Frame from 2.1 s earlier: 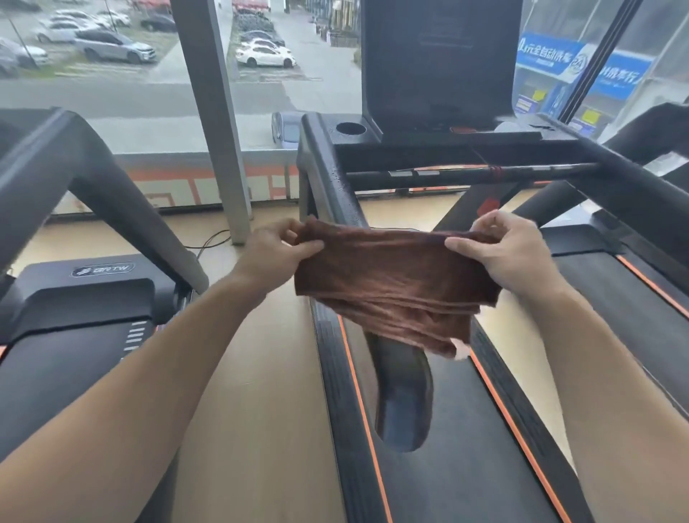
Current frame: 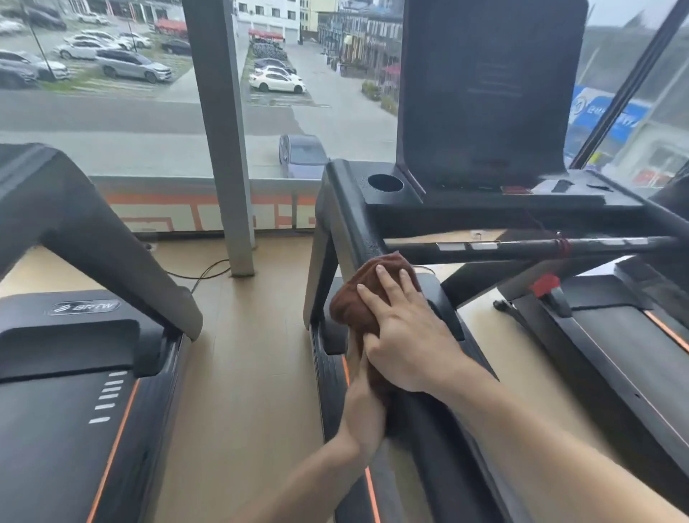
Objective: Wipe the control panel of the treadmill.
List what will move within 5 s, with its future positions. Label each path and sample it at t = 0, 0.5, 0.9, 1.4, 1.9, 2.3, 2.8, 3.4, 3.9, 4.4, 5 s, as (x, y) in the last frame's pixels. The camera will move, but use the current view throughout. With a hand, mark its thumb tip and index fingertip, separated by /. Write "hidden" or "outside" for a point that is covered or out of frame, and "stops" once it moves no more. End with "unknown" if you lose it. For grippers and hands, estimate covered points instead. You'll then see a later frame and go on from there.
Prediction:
brown cleaning cloth: hidden (351, 239) (361, 283) (446, 496) outside (424, 490) (359, 294) (333, 203) (327, 172) (341, 160) (348, 174)

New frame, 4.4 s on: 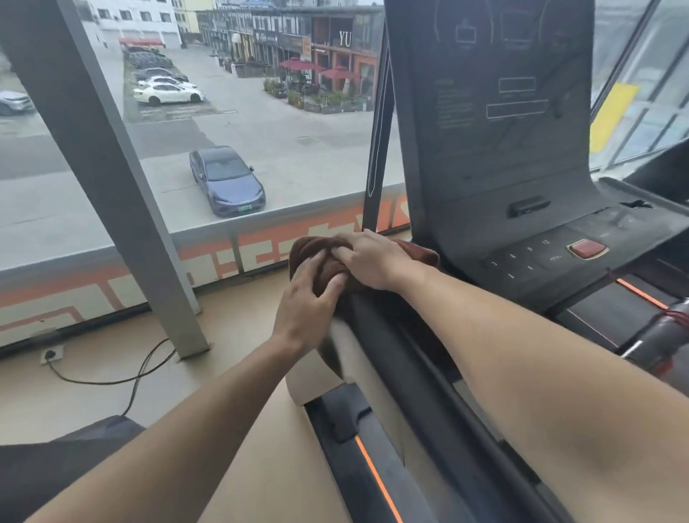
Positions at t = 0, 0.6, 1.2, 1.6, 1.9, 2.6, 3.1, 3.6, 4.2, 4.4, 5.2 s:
brown cleaning cloth: (339, 261) (367, 297) outside outside outside outside outside outside (600, 479) (538, 315) (433, 280)
left hand: (342, 271)/(328, 249) (414, 328)/(417, 311) outside unknown
right hand: (335, 246)/(325, 245) (426, 306)/(420, 301) outside outside outside outside outside outside (610, 429)/(566, 421) (550, 257)/(508, 225) (453, 298)/(448, 307)

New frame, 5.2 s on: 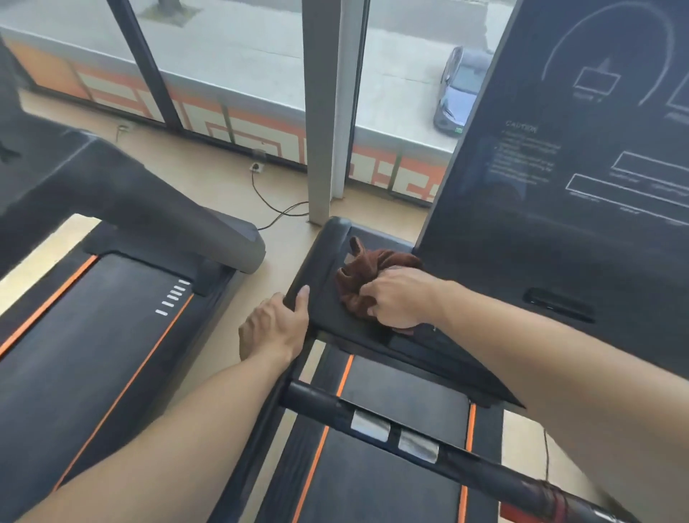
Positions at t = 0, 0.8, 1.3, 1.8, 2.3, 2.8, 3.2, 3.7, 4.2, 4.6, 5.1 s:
brown cleaning cloth: (371, 278) (375, 276) (371, 272) (369, 301) (367, 273) (353, 272) (335, 278) (349, 259) (351, 244) (353, 262) (368, 257)
left hand: (302, 286)/(286, 307) (303, 286)/(284, 301) (302, 286)/(284, 299) (302, 286)/(287, 301) (303, 286)/(287, 301) (299, 289)/(286, 273) (296, 289)/(294, 298) stops
right hand: (367, 298)/(371, 304) (369, 310)/(356, 297) (371, 312)/(351, 292) (321, 310)/(349, 274) (336, 268)/(331, 239) (324, 284)/(312, 275) (324, 267)/(329, 235) (359, 237)/(357, 213) (367, 201)/(348, 171) (351, 257)/(366, 226) (364, 216)/(364, 228)

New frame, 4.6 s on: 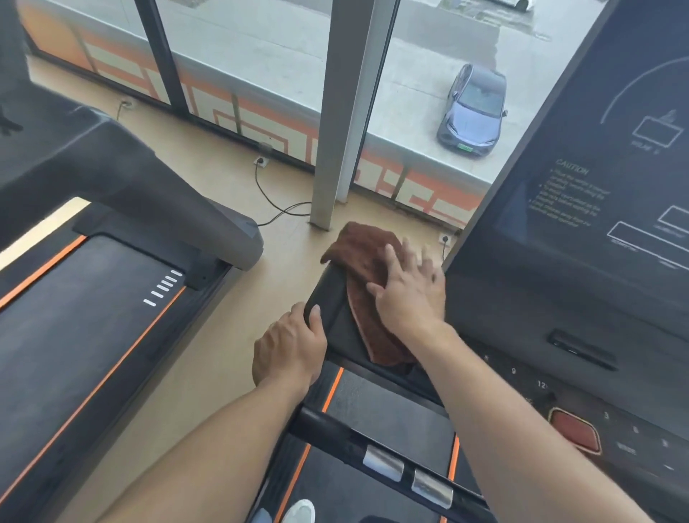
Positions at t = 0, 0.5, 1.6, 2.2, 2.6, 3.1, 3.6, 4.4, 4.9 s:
brown cleaning cloth: (374, 283) (386, 278) (363, 297) (339, 388) (338, 443) outside (359, 451) (320, 427) (336, 472)
left hand: (311, 306)/(306, 318) (311, 307)/(306, 318) (311, 298)/(308, 299) (341, 394)/(323, 355) (331, 435)/(315, 420) (326, 492)/(323, 471) (345, 362)/(307, 315) (333, 368)/(264, 330) (306, 342)/(269, 334)
right hand: (373, 278)/(390, 247) (388, 235)/(385, 247) (349, 316)/(348, 322) (304, 471)/(303, 449) (345, 470)/(364, 420) outside (391, 460)/(389, 432) (320, 478)/(339, 391) (305, 459)/(321, 434)

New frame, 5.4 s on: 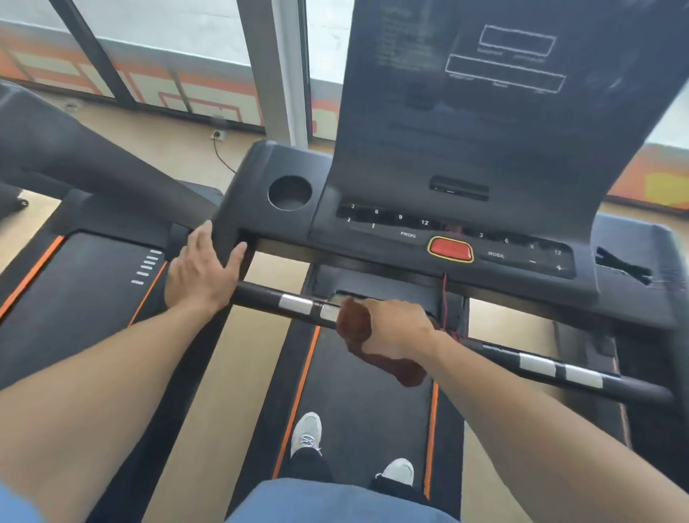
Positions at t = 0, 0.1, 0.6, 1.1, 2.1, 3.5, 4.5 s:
brown cleaning cloth: (371, 341) (393, 342) (389, 339) (270, 309) (269, 305) (251, 288) (258, 285)
left hand: (241, 244)/(205, 224) (248, 249)/(207, 227) (214, 241)/(210, 226) (208, 227)/(211, 237) (206, 225)/(212, 235) (206, 224)/(211, 237) (243, 277)/(238, 280)
right hand: (355, 339)/(357, 314) (384, 348)/(385, 320) (380, 342)/(382, 321) (260, 310)/(261, 289) (233, 293)/(248, 282) (254, 255)/(242, 245) (257, 294)/(263, 288)

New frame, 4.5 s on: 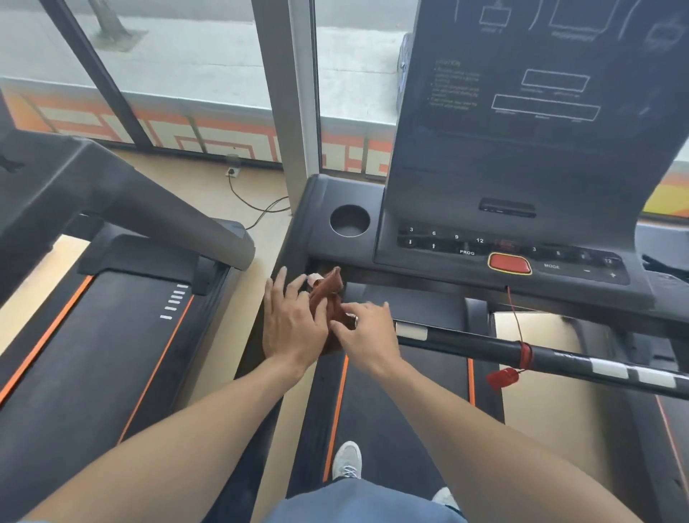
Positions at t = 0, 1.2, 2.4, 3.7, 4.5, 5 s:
brown cleaning cloth: (332, 307) (391, 328) (423, 317) (370, 325) (400, 313) (334, 319)
left hand: (320, 300)/(310, 304) (361, 279)/(362, 278) (372, 270)/(367, 269) (364, 279)/(376, 276) (350, 266)/(341, 264) (282, 278)/(281, 261)
right hand: (335, 316)/(336, 309) (429, 295)/(421, 295) (495, 288)/(493, 275) (426, 300)/(412, 302) (442, 272)/(449, 263) (336, 336)/(338, 308)

